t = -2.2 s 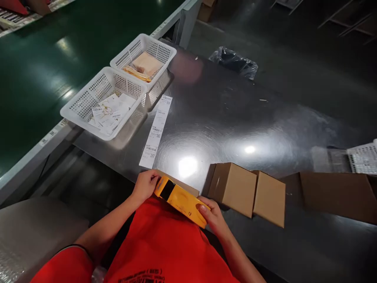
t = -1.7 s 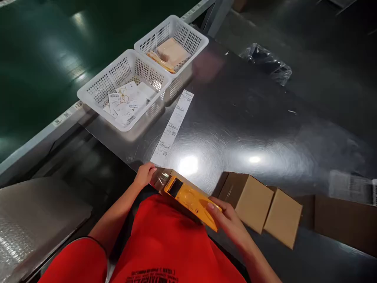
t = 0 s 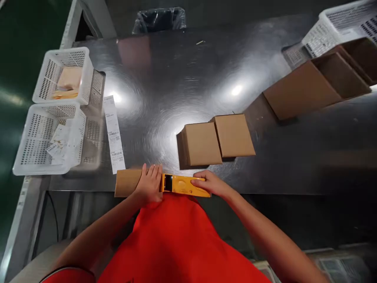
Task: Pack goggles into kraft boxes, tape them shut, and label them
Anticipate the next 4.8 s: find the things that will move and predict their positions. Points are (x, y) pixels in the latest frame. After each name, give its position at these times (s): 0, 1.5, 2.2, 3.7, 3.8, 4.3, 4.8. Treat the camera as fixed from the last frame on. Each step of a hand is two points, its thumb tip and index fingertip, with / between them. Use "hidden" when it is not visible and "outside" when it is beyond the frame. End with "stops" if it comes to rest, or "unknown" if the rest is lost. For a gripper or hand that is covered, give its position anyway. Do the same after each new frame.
yellow tape dispenser: (185, 186) (287, 181) (224, 129) (227, 109) stops
sealed kraft box: (137, 183) (169, 140) (150, 146) (142, 149) stops
strip of shipping labels: (114, 134) (114, 134) (114, 134) (117, 138) (116, 140) (125, 196) (151, 170)
left hand: (158, 196)/(159, 168) (166, 149)/(158, 133) (155, 170)/(155, 149) (116, 151)/(108, 148) (114, 152)/(105, 147) (118, 205)/(125, 209) unknown
right hand: (189, 181)/(200, 186) (296, 192)/(290, 195) (230, 134)/(230, 134) (191, 175)/(195, 170) (186, 174)/(190, 169) (111, 210)/(118, 209) (146, 130)/(148, 131)

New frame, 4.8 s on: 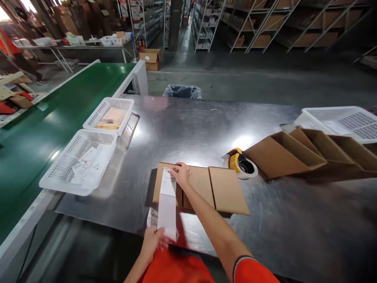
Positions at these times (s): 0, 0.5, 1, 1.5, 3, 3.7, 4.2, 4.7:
sealed kraft box: (200, 186) (200, 186) (200, 186) (200, 186) (196, 182) (207, 196) stops
strip of shipping labels: (167, 212) (144, 232) (185, 214) (216, 242) (197, 238) (234, 262) (237, 244) (193, 248)
white shipping label: hidden hidden hidden hidden (195, 179) (206, 195) stops
right hand: (170, 169)/(171, 170) (164, 178)/(167, 165) (207, 200)/(191, 190) (224, 231)/(222, 224) (191, 187)/(188, 174) (231, 224)/(223, 220) (242, 229)/(232, 229) (268, 189)/(257, 183)

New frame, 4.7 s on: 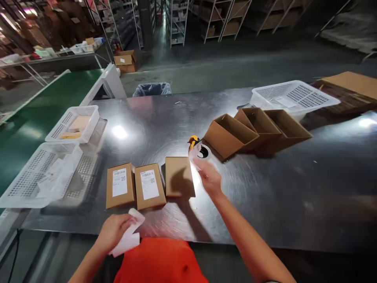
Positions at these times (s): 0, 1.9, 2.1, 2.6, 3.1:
sealed kraft box: (120, 186) hidden (211, 194) (233, 193) (233, 193)
sealed kraft box: (150, 186) (186, 206) (249, 202) (279, 204) (279, 204)
sealed kraft box: (179, 177) (214, 202) (292, 207) (325, 208) (325, 208)
strip of shipping labels: (128, 234) hidden (188, 225) (163, 230) (86, 200)
white shipping label: (120, 182) hidden (211, 191) (237, 188) (237, 188)
white shipping label: (150, 184) (185, 204) (250, 202) (280, 200) (280, 200)
white shipping label: (197, 157) (212, 198) (290, 205) (324, 204) (324, 204)
right hand: (196, 169)/(191, 166) (206, 208)/(217, 196) (261, 220)/(270, 212) (171, 211)/(174, 223) (87, 211)/(91, 208)

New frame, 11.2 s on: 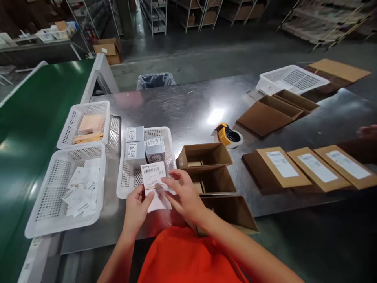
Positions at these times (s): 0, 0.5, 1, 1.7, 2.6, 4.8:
strip of shipping labels: (156, 186) (148, 213) (80, 266) (116, 264) (115, 227) hidden
left hand: (153, 192)/(153, 187) (139, 203)/(142, 200) outside outside/(90, 268) outside unknown
right hand: (166, 191)/(161, 182) (145, 221)/(144, 223) (74, 237)/(59, 231) (93, 228)/(96, 255) (101, 212)/(111, 188) (133, 166)/(134, 150)

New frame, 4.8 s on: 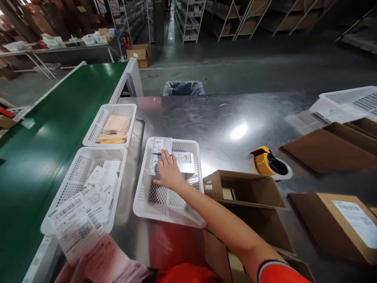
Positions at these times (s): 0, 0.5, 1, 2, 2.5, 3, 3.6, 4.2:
open kraft box: (247, 267) (247, 267) (247, 267) outside outside outside stops
strip of shipping labels: hidden (114, 237) (144, 280) (151, 257) stops
silver goggles box: (158, 165) (159, 170) outside outside outside outside outside outside
silver goggles box: (184, 164) (184, 164) (184, 164) (184, 164) (184, 164) (184, 164) (184, 164) (219, 214)
right hand: (155, 180)/(158, 163) (157, 194)/(146, 179) outside outside outside outside (213, 227)/(199, 209) (263, 218)/(245, 182)

